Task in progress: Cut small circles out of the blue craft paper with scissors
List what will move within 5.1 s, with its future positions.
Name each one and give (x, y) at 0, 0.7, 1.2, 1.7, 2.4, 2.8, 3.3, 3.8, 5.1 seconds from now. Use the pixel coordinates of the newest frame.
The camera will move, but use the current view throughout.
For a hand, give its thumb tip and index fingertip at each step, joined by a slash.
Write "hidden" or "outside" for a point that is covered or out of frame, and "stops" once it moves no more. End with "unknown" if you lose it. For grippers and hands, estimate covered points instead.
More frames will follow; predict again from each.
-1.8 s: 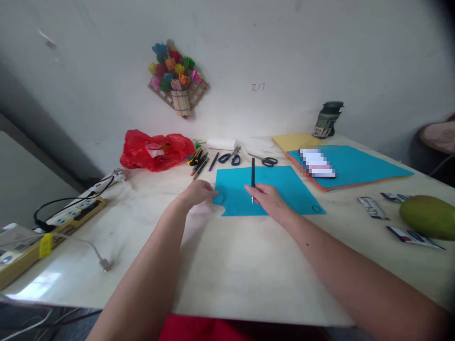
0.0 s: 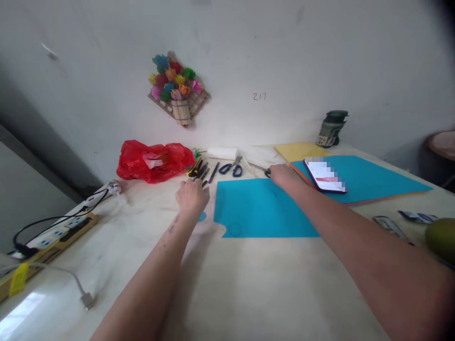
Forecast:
blue craft paper sheet with notched corner: (263, 208) (266, 211) (252, 195) (252, 197) (253, 190) (240, 176) (242, 171) (245, 174) (242, 175)
black-handled scissors: (266, 170) (268, 170) (272, 176) (267, 189) (268, 189) (278, 184) (258, 212) (253, 213) (255, 208)
black pen: (203, 185) (194, 194) stops
left hand: (209, 189)/(202, 188) (230, 205)/(218, 195) (226, 205)/(213, 194) (226, 201)/(215, 199) (250, 208)/(252, 211) (241, 186)/(243, 189) (233, 177)/(235, 175) (237, 181)/(237, 178) (239, 181)/(241, 181)
right hand: (273, 174)/(270, 174) (278, 177)/(274, 170) (275, 183)/(275, 175) (266, 194)/(267, 191) (268, 191)/(268, 188) (271, 185)/(274, 178) (247, 207)/(253, 215) (243, 209)/(247, 216) (249, 205)/(251, 214)

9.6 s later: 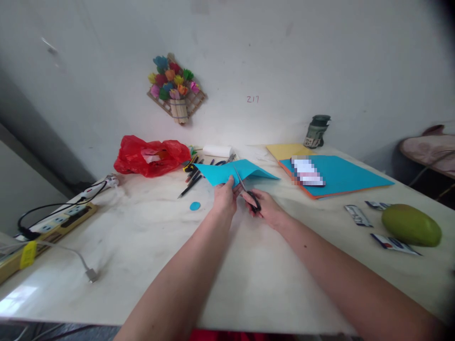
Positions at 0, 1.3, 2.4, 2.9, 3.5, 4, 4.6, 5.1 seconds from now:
blue craft paper sheet with notched corner: (237, 170) (238, 171) (240, 171) (240, 171) (242, 171) (243, 171) (243, 171) (246, 174)

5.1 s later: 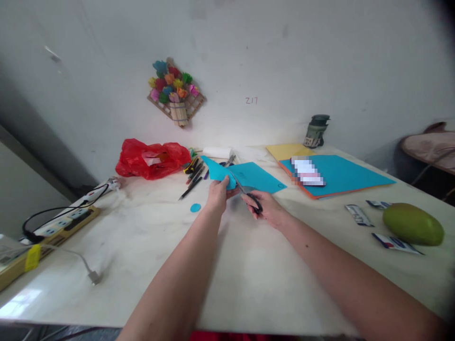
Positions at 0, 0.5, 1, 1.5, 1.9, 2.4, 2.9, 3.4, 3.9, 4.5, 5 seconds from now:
blue craft paper sheet with notched corner: (245, 175) (250, 180) (251, 180) (252, 178) (252, 177) (258, 180) stops
left hand: (231, 175)/(230, 178) (230, 178)/(229, 182) (235, 178)/(231, 186) (234, 178)/(230, 187) (239, 181)/(233, 190) (241, 184)/(234, 193) (239, 184)/(241, 189) (239, 183)/(241, 188) (239, 184)/(241, 188) (236, 179)/(240, 188) (235, 177)/(238, 187)
right hand: (241, 197)/(249, 204) (241, 200)/(248, 206) (242, 196)/(248, 204) (241, 204)/(248, 189) (246, 196)/(244, 199) (250, 199)/(251, 205) (249, 194)/(254, 204) (250, 193)/(252, 202) stops

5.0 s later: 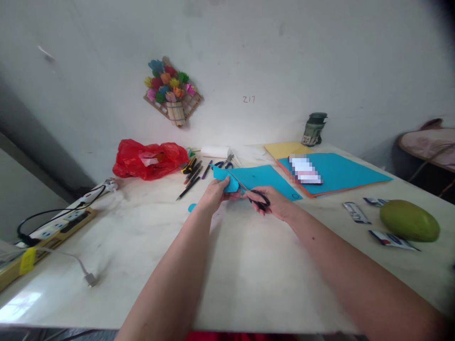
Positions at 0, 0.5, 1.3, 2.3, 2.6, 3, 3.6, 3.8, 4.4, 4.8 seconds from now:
black-handled scissors: (251, 193) (251, 195) (250, 199) (256, 201) stops
left hand: (232, 176)/(235, 186) (227, 173)/(225, 175) (222, 174)/(221, 174) (228, 177)/(227, 178) (228, 178)/(227, 179) (227, 177)/(226, 179) (227, 177)/(225, 178) (227, 177)/(225, 178) (228, 177)/(226, 178) (224, 175)/(225, 176)
right hand: (245, 194)/(247, 200) (244, 195)/(248, 203) (244, 197)/(244, 205) (249, 202)/(250, 209) (251, 199)/(249, 209) (251, 198)/(249, 208) (250, 200)/(249, 208) (251, 200)/(249, 208) (252, 203)/(250, 208) (253, 204)/(248, 209)

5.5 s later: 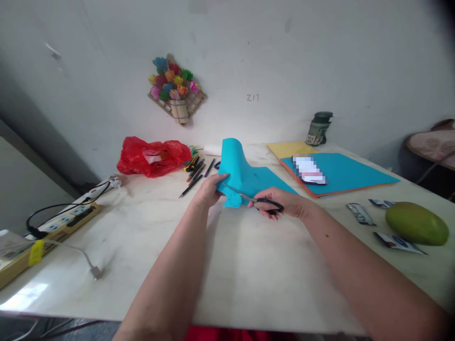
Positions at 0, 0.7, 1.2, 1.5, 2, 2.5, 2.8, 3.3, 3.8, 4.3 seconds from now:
left hand: (228, 174)/(229, 175) (223, 166)/(226, 167) (228, 170)/(230, 168) (229, 172)/(231, 169) (230, 172)/(233, 170) (233, 173)/(236, 173) (233, 173)/(237, 174) (234, 175)/(237, 175) (235, 176)/(238, 177) (233, 174)/(236, 174)
right hand: (254, 205)/(251, 210) (251, 205)/(248, 210) (251, 205)/(249, 211) (251, 207)/(249, 212) (250, 208)/(248, 213) (250, 211)/(248, 215) stops

